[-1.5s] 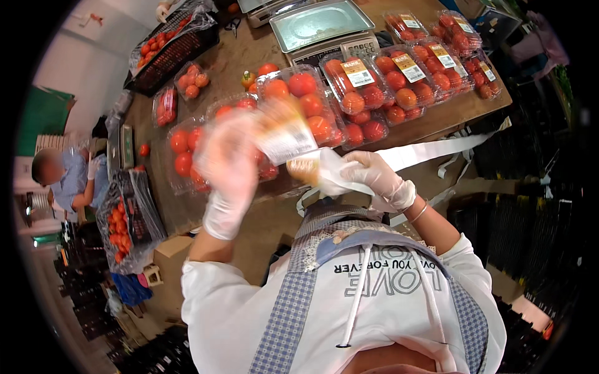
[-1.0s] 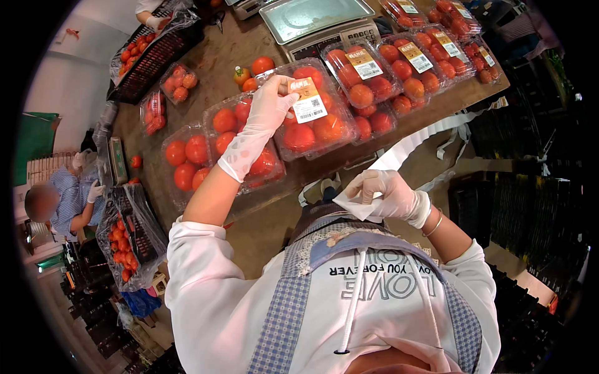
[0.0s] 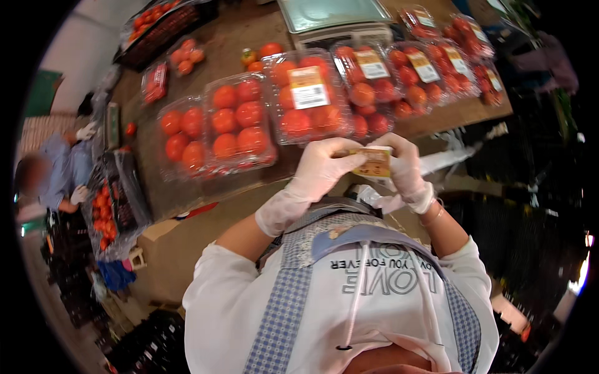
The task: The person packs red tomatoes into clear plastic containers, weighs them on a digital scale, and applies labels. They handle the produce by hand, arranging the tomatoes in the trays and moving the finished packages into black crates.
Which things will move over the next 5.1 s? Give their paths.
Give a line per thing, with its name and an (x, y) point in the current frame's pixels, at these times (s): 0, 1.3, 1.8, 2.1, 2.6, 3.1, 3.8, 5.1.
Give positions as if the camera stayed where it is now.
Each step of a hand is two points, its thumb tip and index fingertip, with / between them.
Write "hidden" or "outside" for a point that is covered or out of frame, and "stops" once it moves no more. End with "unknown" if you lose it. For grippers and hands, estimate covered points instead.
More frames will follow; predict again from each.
long white label backing strip: (388, 168) (391, 137) (387, 164) (391, 136) (386, 162) (393, 155) (536, 142) hidden
orange and white sticker label: (372, 162) (230, 113) (230, 113) (230, 113) (230, 113) (230, 113) (230, 113) hidden
orange and white sticker label: hidden (380, 163) (385, 158) (349, 135) (173, 131) (179, 130) (179, 130) hidden
clear plastic box of tomatoes: hidden hidden hidden hidden hidden hidden (528, 99) (511, 86)
left hand: (364, 160)/(364, 150) (375, 156)/(362, 106) (372, 153)/(374, 143) (279, 125)/(273, 115) (174, 128)/(176, 117) (175, 130)/(166, 107) (463, 120)/(468, 109) (523, 109)/(524, 97)
right hand: (372, 154)/(370, 149) (402, 124)/(411, 88) (382, 150)/(382, 145) (367, 147)/(370, 150) (379, 158)/(382, 156) (398, 157)/(392, 149) (564, 139)/(565, 134) (503, 78)/(499, 80)

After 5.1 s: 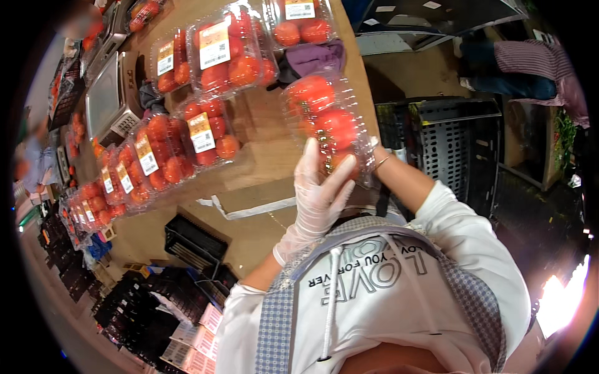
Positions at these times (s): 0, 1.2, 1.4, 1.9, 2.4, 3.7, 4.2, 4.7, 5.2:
clear plastic box of tomatoes: (328, 126) (464, 169) (477, 196) (466, 210) (457, 210) (458, 218) stops
clear plastic box of tomatoes: (208, 133) (208, 133) (208, 133) (208, 133) (208, 133) (208, 133) (208, 133) (236, 167) (305, 155)
left hand: (343, 182)/(348, 160) (446, 208)/(449, 148) (466, 185)/(462, 171) (456, 201)/(442, 197) (432, 145)/(432, 140) (295, 161)/(298, 151) (222, 193)/(231, 190) (216, 173)/(228, 163) (332, 244)/(353, 220)
right hand: (334, 99)/(308, 110) (463, 163)/(451, 153) (473, 202)/(471, 205) (457, 217)/(463, 217) (455, 205)/(449, 204) (461, 182)/(460, 182) (248, 135)/(260, 125) (265, 172)/(282, 142) (321, 113)/(292, 117)

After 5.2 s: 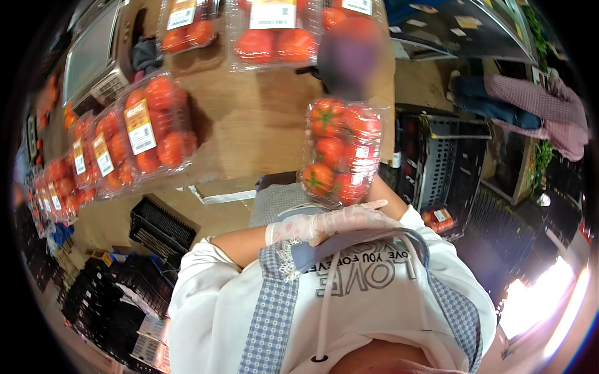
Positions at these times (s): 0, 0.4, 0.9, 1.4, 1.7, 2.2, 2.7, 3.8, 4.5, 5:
clear plastic box of tomatoes: (341, 151) (424, 160) (464, 190) (441, 207) (447, 209) hidden hidden hidden (443, 208) (443, 208)
clear plastic box of tomatoes: (154, 126) (154, 126) (154, 126) (154, 126) (154, 126) (154, 126) (235, 122) (245, 121) stops
clear plastic box of tomatoes: (112, 152) (112, 152) (112, 152) (112, 152) (112, 152) (112, 152) (112, 152) (150, 126) (369, 182) (454, 200)
left hand: (368, 244)/(389, 222) (399, 242)/(407, 232) (458, 216)/(459, 177) (439, 197)/(438, 191) (452, 202)/(451, 201) (151, 180)/(160, 165) (189, 179)/(194, 168) (217, 196)/(215, 187) (292, 223)/(286, 193) (461, 189)/(456, 176)
right hand: (351, 110)/(322, 108) (424, 122)/(406, 105) (464, 177)/(456, 166) (444, 213)/(452, 216) (446, 214)/(451, 211) (283, 133)/(280, 109) (252, 116)/(252, 106) (165, 78)/(139, 100) (370, 123)/(339, 117) (457, 208)/(457, 205)

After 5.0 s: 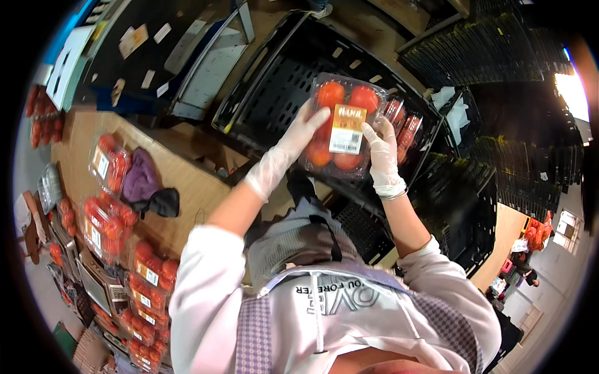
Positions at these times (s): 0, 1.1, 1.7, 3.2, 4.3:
clear plastic box of tomatoes: (343, 126) (372, 105) stops
clear plastic box of tomatoes: (166, 272) (166, 272) (184, 272) (181, 294) (341, 89)
left hand: (328, 111)/(323, 97) (144, 298)/(139, 295) (184, 315)/(189, 312) (161, 349)/(151, 339) (329, 62)/(330, 69)
right hand: (365, 124)/(375, 114) (310, 109)/(318, 89) (166, 321)/(155, 313) (147, 292)/(154, 302) (340, 93)/(364, 88)

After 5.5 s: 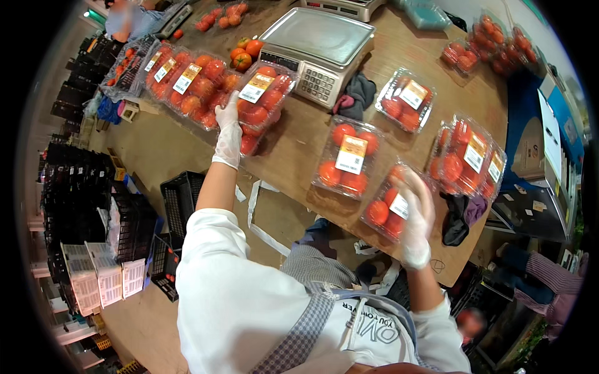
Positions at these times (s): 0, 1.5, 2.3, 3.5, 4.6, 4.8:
clear plastic box of tomatoes: (260, 95) (368, 166) (391, 187) (361, 157) (361, 146) (361, 146)
red tomato with green stem: hidden (350, 156) (379, 172) hidden (378, 163) (377, 170)
left hand: (243, 93)/(223, 103) (310, 207)/(304, 160) (334, 229)/(335, 174) (316, 176)/(317, 164) (344, 173)/(347, 153) (370, 196)/(360, 148)
right hand: (412, 192)/(410, 172) (367, 144)/(339, 124) (410, 170)/(383, 149) (405, 153)/(405, 159) (371, 180)/(384, 145) (386, 190)/(379, 149)

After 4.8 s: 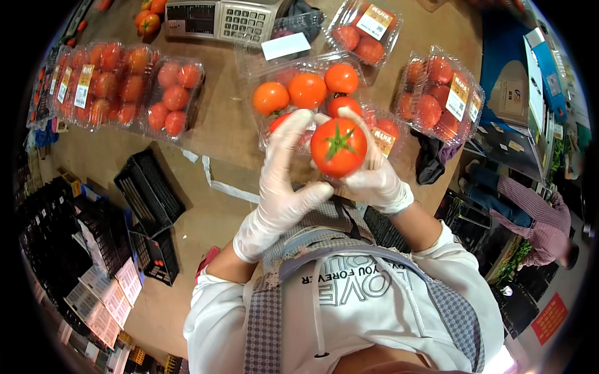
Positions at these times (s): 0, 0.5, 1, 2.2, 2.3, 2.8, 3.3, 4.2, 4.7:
red tomato with green stem: (338, 147) (334, 184) (328, 176) (326, 183) (328, 186) (289, 187) (84, 198) outside outside
left hand: (335, 182)/(310, 123) (349, 218)/(313, 142) (340, 191)/(318, 130) (326, 195)/(316, 136) (331, 197)/(316, 138) (307, 190)/(264, 125) (108, 225)/(105, 195) (90, 173)/(92, 163) (37, 130)/(39, 128)
right hand: (355, 181)/(335, 111) (364, 211)/(323, 135) (342, 215)/(326, 125) (318, 217)/(328, 127) (321, 222)/(328, 130) (296, 210)/(288, 140) (119, 170)/(122, 143) outside outside

